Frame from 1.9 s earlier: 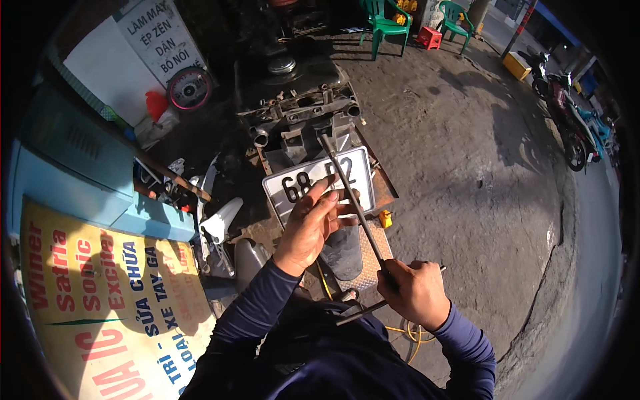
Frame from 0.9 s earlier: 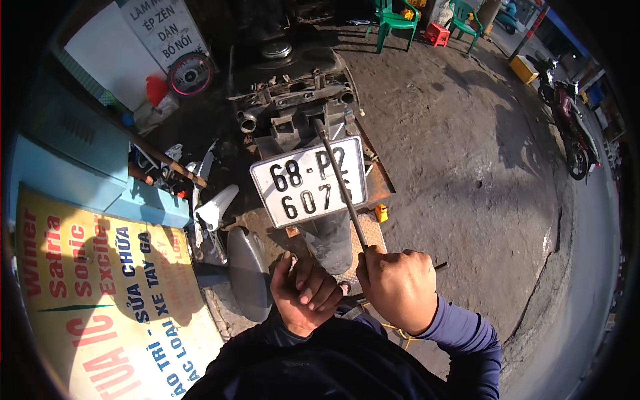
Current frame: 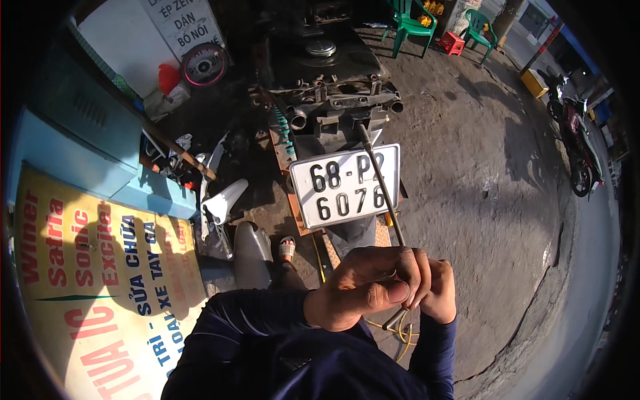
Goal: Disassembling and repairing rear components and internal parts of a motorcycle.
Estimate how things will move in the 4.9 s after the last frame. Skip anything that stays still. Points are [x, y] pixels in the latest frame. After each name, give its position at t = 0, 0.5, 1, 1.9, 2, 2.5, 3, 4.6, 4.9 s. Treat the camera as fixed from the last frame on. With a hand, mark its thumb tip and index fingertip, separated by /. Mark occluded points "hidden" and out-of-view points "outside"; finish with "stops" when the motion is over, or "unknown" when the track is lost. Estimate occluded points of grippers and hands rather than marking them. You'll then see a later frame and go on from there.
T-handle socket wrench: [388, 202] [365, 300] [233, 180] [275, 107] [285, 107] [287, 108] [278, 104] [278, 104] hidden
long black-handled screwdriver: hidden hidden hidden [264, 64] [264, 64] [264, 64] [261, 58] [254, 26] [252, 34]
left hand: [406, 290]/[402, 300] [280, 153]/[284, 144] [234, 194]/[244, 182] [273, 130]/[268, 136] [282, 121]/[279, 125] [284, 126]/[281, 127] [267, 75]/[266, 75] [244, 82]/[251, 81] [252, 89]/[256, 93]
right hand: [407, 272]/[404, 270] [373, 314]/[361, 316] [255, 226]/[256, 230] [267, 93]/[277, 95] [244, 102]/[249, 105] [262, 181]/[263, 183] [270, 168]/[269, 172] [253, 69]/[257, 65] [242, 100]/[256, 93]

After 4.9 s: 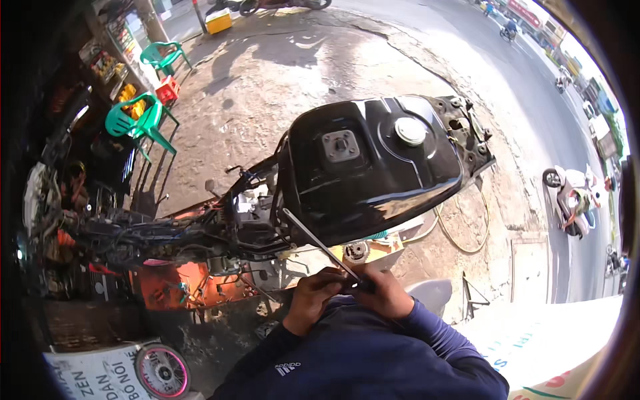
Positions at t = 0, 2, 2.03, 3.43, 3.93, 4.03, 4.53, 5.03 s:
long black-handled screwdriver: [335, 259] [491, 184] [490, 186] [483, 185] [491, 203] [487, 211] [495, 208] [518, 225]
left hand: [339, 284]/[345, 278] [405, 194]/[403, 179] [406, 194]/[405, 180] [409, 185]/[414, 187] [415, 189]/[420, 198] [413, 190]/[417, 198] [411, 191]/[412, 191] [426, 187]/[431, 184]
right hand: [355, 295]/[351, 276] [437, 199]/[443, 189] [437, 199]/[443, 190] [432, 192]/[440, 187] [440, 262]/[442, 253] [440, 269]/[441, 264] [448, 268]/[445, 271] [445, 257]/[434, 265]

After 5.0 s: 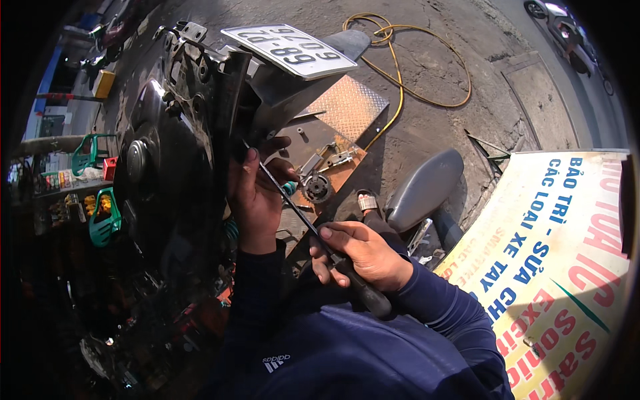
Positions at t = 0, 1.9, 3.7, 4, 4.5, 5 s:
long black-handled screwdriver: [312, 230] [347, 215] [340, 221] [337, 221] [335, 227] [337, 220]
left hand: [246, 154]/[258, 137] [275, 159]/[269, 135] [275, 151]/[277, 138] [267, 146]/[266, 137] [262, 145]/[269, 154] [260, 147]/[267, 162]
right hand: [323, 231]/[315, 244] [394, 282]/[407, 250] [378, 272]/[387, 251] [375, 273]/[382, 251] [371, 279]/[374, 248] [387, 268]/[373, 251]

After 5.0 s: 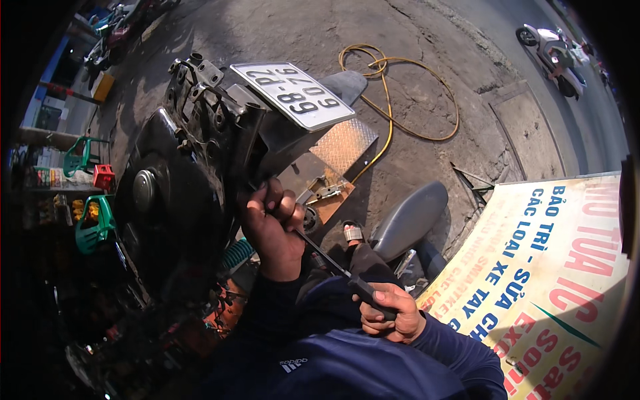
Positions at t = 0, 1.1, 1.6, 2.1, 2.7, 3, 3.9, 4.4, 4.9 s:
long black-handled screwdriver: [328, 258] [322, 256] [324, 263] [368, 227] [273, 261] [251, 258] hidden hidden hidden
tail light assembly: hidden hidden hidden hidden [285, 317] [285, 317] [247, 335] [213, 311] [271, 296]
left hand: [259, 189]/[266, 203] [273, 196]/[259, 170] [263, 194]/[269, 193] [294, 195]/[290, 185] [300, 307]/[307, 308] [314, 310]/[316, 308] [252, 349]/[256, 348] [189, 357]/[186, 358] [115, 347]/[102, 332]
right hand: [372, 300]/[359, 285] [369, 300]/[370, 277] [360, 307]/[365, 282] [398, 272]/[399, 252] [295, 266]/[290, 262] [266, 264]/[258, 257] [262, 321]/[251, 319] [230, 313]/[226, 297] [299, 309]/[267, 250]

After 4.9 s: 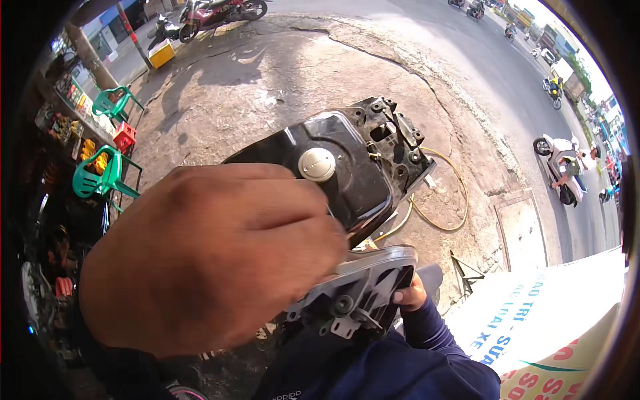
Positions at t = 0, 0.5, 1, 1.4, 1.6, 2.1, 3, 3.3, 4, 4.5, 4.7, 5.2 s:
tail light assembly: [355, 292] [473, 165] [420, 119] [406, 114] [401, 104] [329, 91] [323, 104] [342, 116] [327, 153] [312, 192] [308, 193] [300, 198]
black wiring harness cable: hidden hidden hidden [251, 164] [251, 164] [251, 164] [256, 156] [260, 166] [236, 181] stops
left hand: [292, 274]/[292, 248] [349, 171]/[322, 143] [470, 168]/[458, 158] [403, 117]/[388, 122] [373, 105]/[372, 107] [305, 105]/[306, 102] [311, 125]/[314, 121] [326, 131]/[331, 129] [297, 165]/[302, 168] [289, 179]/[286, 189] [284, 176]/[280, 182] [253, 178]/[253, 191]
right hand: [392, 297]/[364, 254] [477, 164]/[454, 155] [441, 120]/[428, 120] [426, 112]/[412, 111] [415, 111]/[395, 95] [342, 99]/[317, 87] [285, 139]/[290, 150] [289, 157]/[290, 162] [324, 131]/[309, 156] [297, 190]/[296, 197] [294, 198]/[294, 202] [239, 196]/[232, 196]

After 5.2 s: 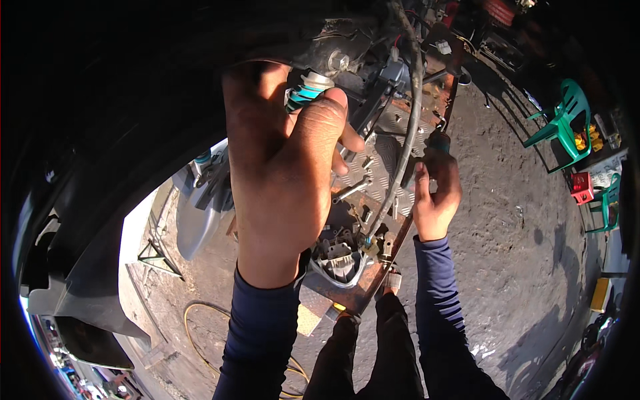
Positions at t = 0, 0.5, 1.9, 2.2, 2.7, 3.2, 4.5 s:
black wiring harness cable: [411, 135] outside outside outside hidden hidden hidden
left hand: [331, 100]/[309, 78] [285, 80]/[311, 84] [295, 90]/[312, 71] [292, 87]/[301, 61] [288, 78]/[321, 83] [294, 80]/[320, 93] [258, 117]/[252, 101]
right hand: [412, 171]/[420, 159] outside [409, 0]/outside [388, 1]/outside [367, 19]/[346, 19] [370, 22]/[353, 20] [336, 20]/[320, 23]

